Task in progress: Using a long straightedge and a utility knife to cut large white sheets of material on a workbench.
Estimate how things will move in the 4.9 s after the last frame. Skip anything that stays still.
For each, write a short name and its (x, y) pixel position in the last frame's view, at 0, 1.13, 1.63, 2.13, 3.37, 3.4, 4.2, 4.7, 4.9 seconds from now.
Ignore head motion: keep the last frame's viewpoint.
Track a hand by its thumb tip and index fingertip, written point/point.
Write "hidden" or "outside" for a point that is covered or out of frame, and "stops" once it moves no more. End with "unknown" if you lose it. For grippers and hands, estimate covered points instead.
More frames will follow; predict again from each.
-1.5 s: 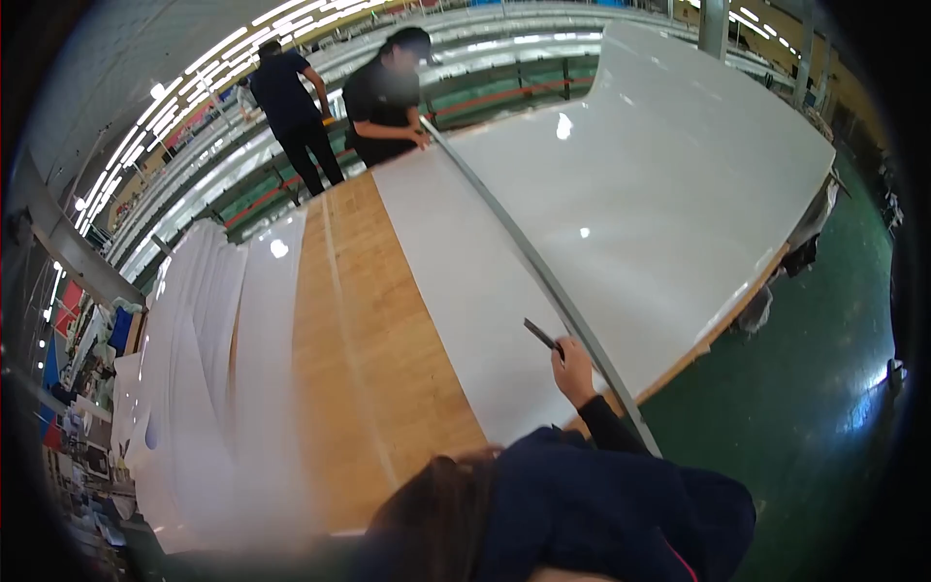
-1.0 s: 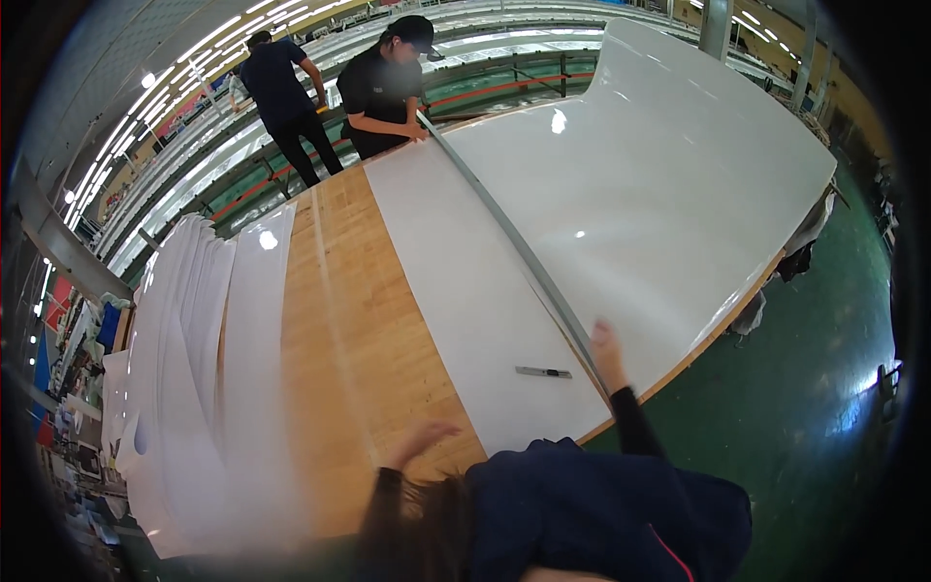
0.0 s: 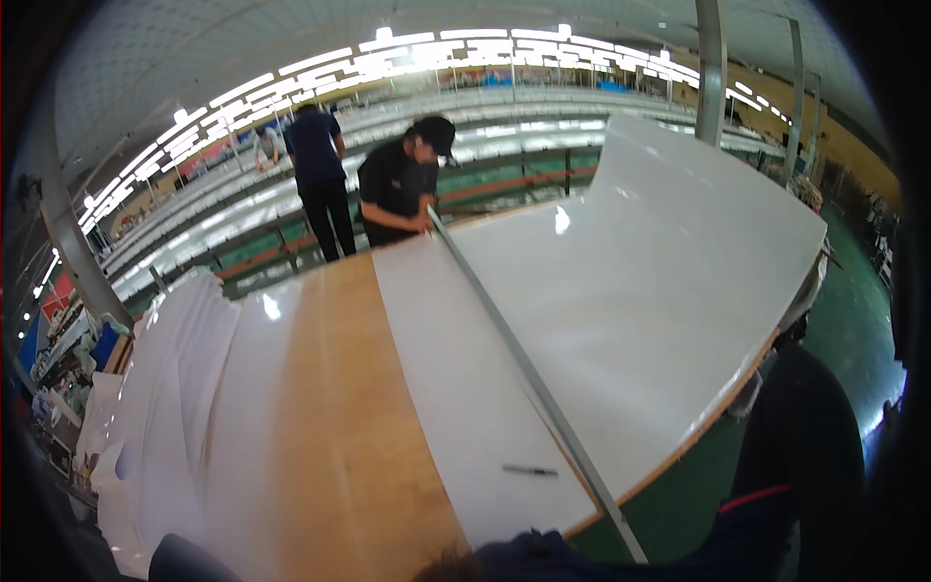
utility knife: (531, 471) (531, 471) (531, 471) (531, 471) (525, 470) (524, 468) (557, 489) (564, 495) (564, 494)
white sheet strip: (458, 378) (458, 378) (458, 378) (458, 378) (458, 378) (458, 378) (458, 378) (505, 410) (509, 409)
left hand: (108, 397)/(76, 357) (191, 462)/(142, 444) (190, 564)/(148, 564) (486, 486)/(495, 470) (443, 546)/(446, 546) (443, 545)/(445, 546) (458, 532)/(461, 538) (474, 527)/(470, 530) (472, 527)/(468, 530)

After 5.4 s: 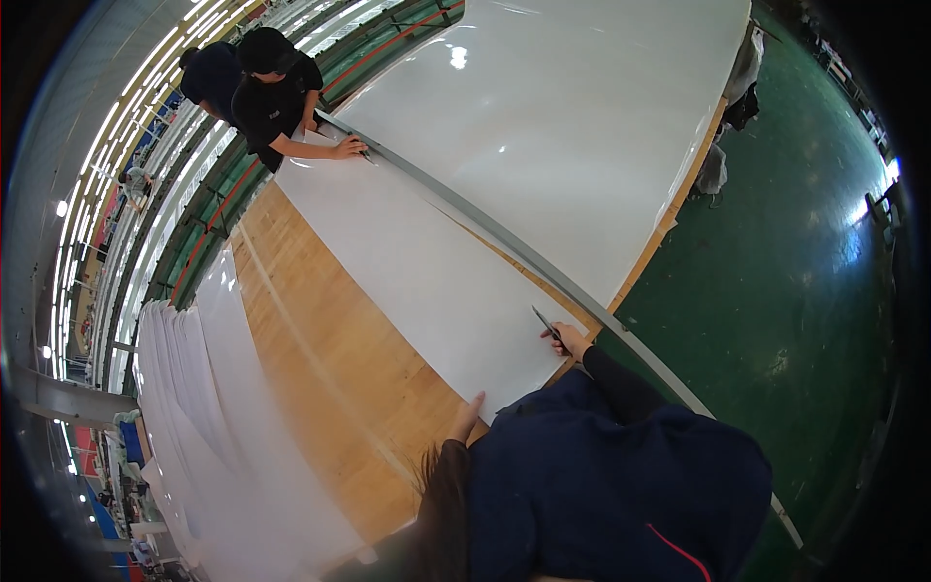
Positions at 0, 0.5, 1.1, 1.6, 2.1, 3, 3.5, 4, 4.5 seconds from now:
white sheet strip: (423, 268) (434, 265) (433, 267) (433, 270) (425, 266) (351, 308) (357, 301) (380, 290) (393, 281)

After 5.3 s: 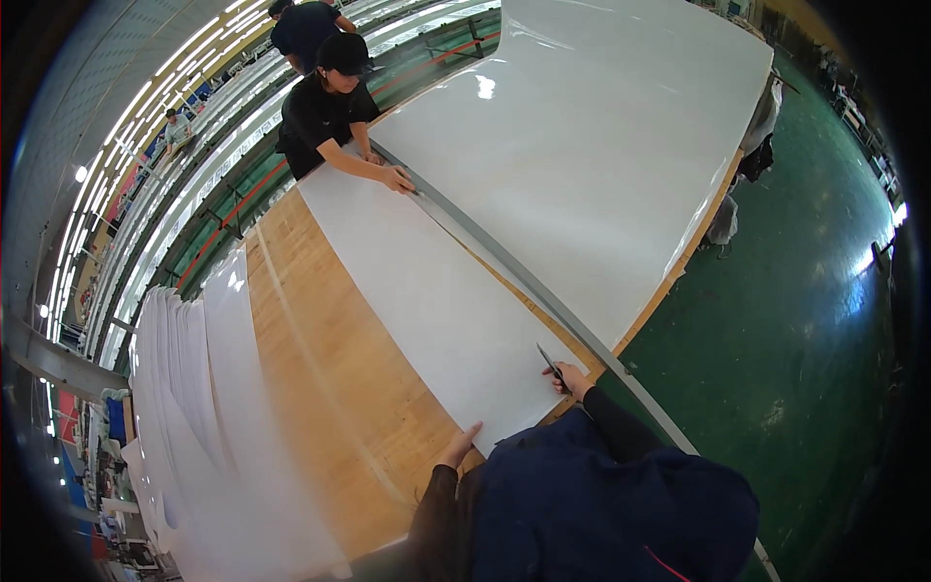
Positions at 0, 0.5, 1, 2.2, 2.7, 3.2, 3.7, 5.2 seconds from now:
utility knife: (551, 365) (558, 362) (557, 379) (480, 458) (488, 457) (542, 461) (653, 401) (660, 371)
long metal straightedge: (540, 290) (540, 290) (540, 290) (540, 290) (540, 290) (540, 290) (589, 365) (621, 262)
white sheet strip: (425, 294) (415, 309) (361, 315) (250, 414) stops
left hand: (480, 422)/(481, 422) (429, 453)/(437, 450) (382, 461)/(373, 457) (299, 519)/(281, 515) (344, 519)/(325, 511) (349, 526)/(340, 522) (382, 381)/(400, 310) (569, 394)/(566, 366)
right hand: (557, 362)/(544, 374) (551, 357)/(536, 370) (561, 374)/(549, 387) (482, 455)/(477, 465) (490, 455)/(484, 464) (543, 450)/(540, 462) (639, 411)/(639, 422) (658, 392)/(666, 381)

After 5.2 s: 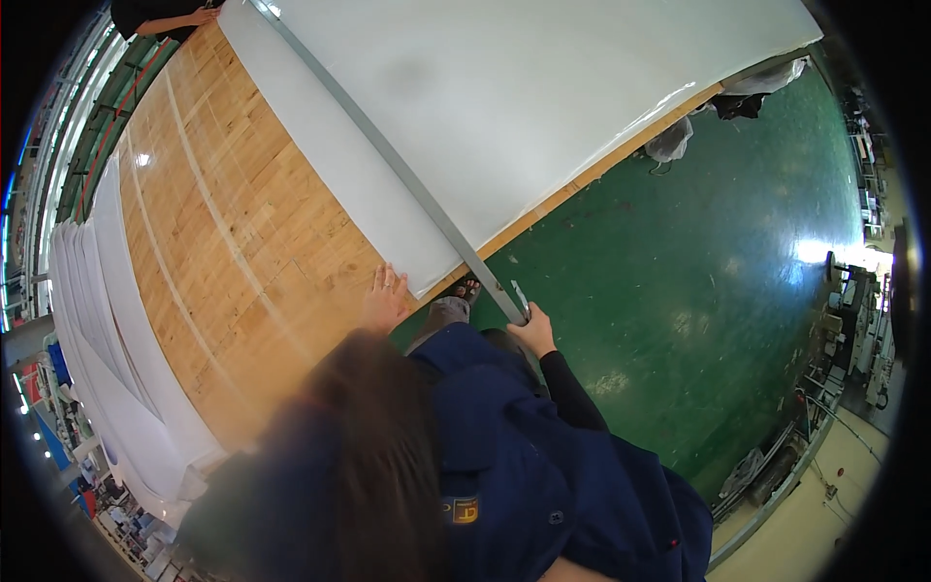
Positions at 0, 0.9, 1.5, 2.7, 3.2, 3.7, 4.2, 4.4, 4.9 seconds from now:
utility knife: (521, 298) (587, 240) (584, 240) (588, 242) (577, 263) (570, 275) (583, 264) (590, 260) (591, 258)
long metal straightedge: (431, 207) (528, 174) (494, 157) (464, 141) (466, 137) (501, 159) (523, 180) (526, 178) (523, 171)
left hand: (404, 307)/(403, 275) (409, 294)/(398, 269) stops
right hand: (511, 324)/(526, 312) (580, 263)/(588, 254) (579, 264)/(587, 254) (583, 264)/(591, 257) (566, 283)/(572, 274) (556, 297)/(565, 290) (565, 285)/(582, 284) (573, 278)/(589, 278) (576, 275)/(592, 276)

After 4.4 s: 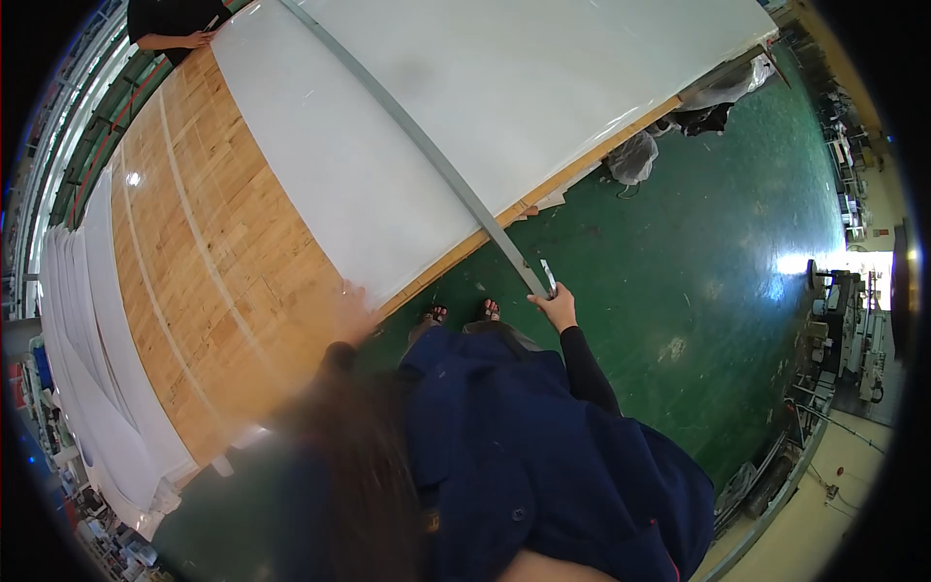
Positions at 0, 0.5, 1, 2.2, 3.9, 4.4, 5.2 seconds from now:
utility knife: (550, 278) (551, 275) (550, 277) (554, 279) (371, 60) (344, 49) hidden
long metal straightedge: (455, 182) (456, 177) (455, 180) (454, 178) (461, 142) (475, 151) (460, 150)
left hand: (373, 310)/(360, 290) (375, 311)/(362, 289) (376, 312)/(361, 291) (371, 305)/(363, 288) (550, 278)/(551, 270) (548, 271)/(552, 269) (542, 263)/(540, 263)
right hand: (532, 296)/(550, 296) (535, 293)/(553, 294) (534, 296)/(551, 297) (537, 296)/(554, 297) (367, 68)/(366, 64) (352, 62)/(342, 46) (362, 77)/(367, 77)

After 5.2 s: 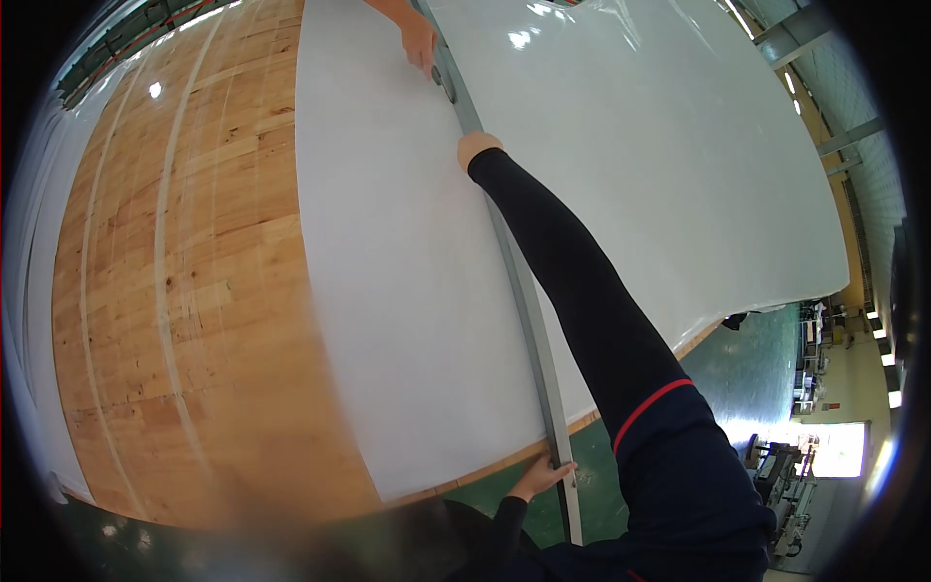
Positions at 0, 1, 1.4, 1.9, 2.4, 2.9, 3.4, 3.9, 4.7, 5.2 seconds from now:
long metal straightedge: (527, 298) (535, 333) (528, 300) (533, 313) (535, 323) (539, 313) (545, 325) (543, 311) (537, 309) (536, 317)
left hand: (574, 464)/(565, 455) (571, 446)/(567, 441) (571, 444)/(567, 441) (568, 437)/(566, 436) (568, 441)/(565, 442) (578, 456)/(573, 455) (582, 460)/(575, 459) (581, 455)/(574, 452) (578, 447)/(569, 440) (571, 440)/(564, 436)
right hand: (467, 153)/(470, 156) (520, 296)/(519, 284) (543, 361)/(537, 338) (557, 425)/(551, 394) (559, 455)/(559, 421) (527, 230)/(516, 202) (477, 178)/(479, 173) (511, 232)/(512, 231) (554, 381)/(543, 353) (562, 438)/(555, 406)

